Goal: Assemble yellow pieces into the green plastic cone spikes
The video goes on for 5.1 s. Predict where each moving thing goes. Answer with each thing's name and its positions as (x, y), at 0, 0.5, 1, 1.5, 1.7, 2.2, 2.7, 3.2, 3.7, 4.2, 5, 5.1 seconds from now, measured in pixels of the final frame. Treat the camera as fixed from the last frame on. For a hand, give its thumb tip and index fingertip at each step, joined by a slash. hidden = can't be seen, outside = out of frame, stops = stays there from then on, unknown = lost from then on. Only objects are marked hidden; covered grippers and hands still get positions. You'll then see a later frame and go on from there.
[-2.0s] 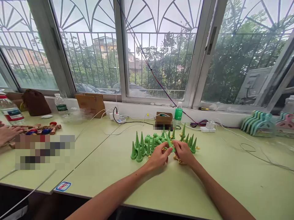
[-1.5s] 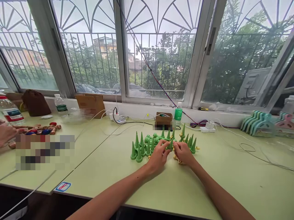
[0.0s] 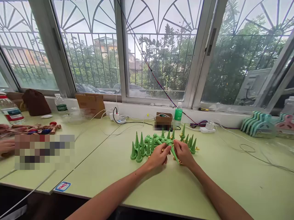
green plastic cone spike: (173, 152) (171, 149) (170, 146) (170, 142) (168, 143) (170, 145) (171, 145) (171, 145) (172, 145) (173, 142) (173, 153) (172, 152)
left hand: (172, 146)/(170, 153) (173, 151)/(171, 152) (172, 151)/(171, 151) (167, 140)/(168, 149) (165, 139)/(170, 152) (168, 141)/(171, 151) (171, 144)/(170, 150) (173, 149)/(172, 149) (172, 149)/(174, 148) (167, 140)/(168, 155) (173, 148)/(171, 159) (175, 150)/(170, 157)

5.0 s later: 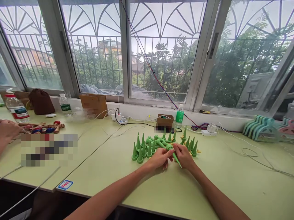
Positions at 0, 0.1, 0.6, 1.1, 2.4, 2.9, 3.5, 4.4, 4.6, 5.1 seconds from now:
green plastic cone spike: (174, 155) (173, 154) (171, 151) (171, 151) (170, 145) (171, 146) (171, 147) (172, 151) (172, 151) (173, 155)
left hand: (174, 150)/(172, 161) (176, 152)/(171, 159) (175, 153)/(172, 157) (172, 153)/(173, 151) (174, 151)/(169, 155) (174, 152)/(171, 156) (172, 149)/(176, 147) (170, 144)/(170, 152) (171, 144)/(170, 152) (174, 151)/(170, 152)

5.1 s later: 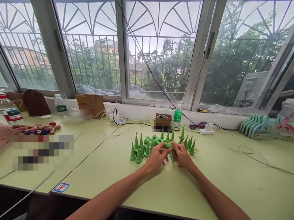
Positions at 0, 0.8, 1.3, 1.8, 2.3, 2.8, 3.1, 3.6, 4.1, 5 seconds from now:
green plastic cone spike: (171, 154) (172, 148) (173, 144) (170, 146) (169, 148) (169, 149) (169, 150) (170, 151) (170, 151) (169, 144)
left hand: (172, 150)/(168, 152) (170, 151)/(175, 146) (169, 149)/(170, 141) (166, 142)/(170, 156) (167, 142)/(172, 156) (170, 144)/(171, 155) (171, 147)/(170, 155) (174, 153)/(171, 158) (173, 155)/(169, 159) (171, 147)/(168, 143)

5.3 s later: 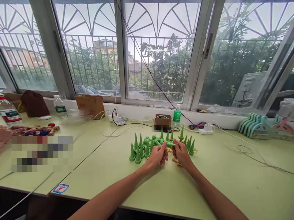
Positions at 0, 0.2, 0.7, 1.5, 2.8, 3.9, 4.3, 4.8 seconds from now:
green plastic cone spike: (170, 144) (169, 147) (170, 152) (170, 153) (168, 148) (167, 146) (168, 147) (169, 148)
left hand: (167, 142)/(167, 156) (167, 142)/(168, 156) (168, 144)/(168, 154) (172, 151)/(170, 153) (166, 142)/(168, 158) (171, 148)/(167, 154) (171, 151)/(169, 153) (170, 153)/(172, 152)

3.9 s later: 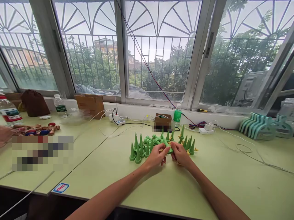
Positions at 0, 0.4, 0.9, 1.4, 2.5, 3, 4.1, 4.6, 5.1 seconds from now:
green plastic cone spike: (168, 146) (169, 147) (170, 148) (169, 144) (171, 152) (170, 151) (168, 149) (168, 147) (167, 143)
left hand: (171, 147)/(167, 153) (171, 150)/(169, 153) (171, 153)/(173, 151) (168, 145)/(168, 143) (172, 148)/(167, 154) (173, 151)/(169, 155) (168, 141)/(167, 153) (168, 142)/(168, 149) (169, 146)/(167, 145)
right hand: (170, 142)/(173, 150) (169, 142)/(174, 153) (170, 143)/(175, 155) (173, 139)/(175, 149) (171, 141)/(174, 153) (171, 141)/(177, 155) (170, 142)/(173, 152) stops

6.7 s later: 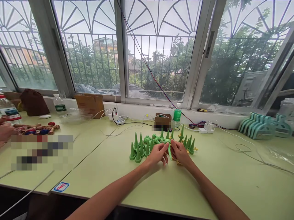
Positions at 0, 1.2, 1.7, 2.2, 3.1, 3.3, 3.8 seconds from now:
green plastic cone spike: (169, 150) (171, 146) (171, 144) (169, 148) (168, 144) (169, 146) (168, 144)
left hand: (169, 143)/(169, 152) (171, 151)/(172, 151) (168, 143)/(166, 146) (169, 144)/(167, 152) (171, 149)/(168, 152) (171, 150)/(170, 152) (168, 144)/(169, 147)
right hand: (171, 141)/(174, 150) (170, 140)/(178, 154) (173, 138)/(177, 151) (170, 141)/(171, 150) (169, 142)/(175, 157) (169, 142)/(176, 159) (169, 141)/(173, 152)

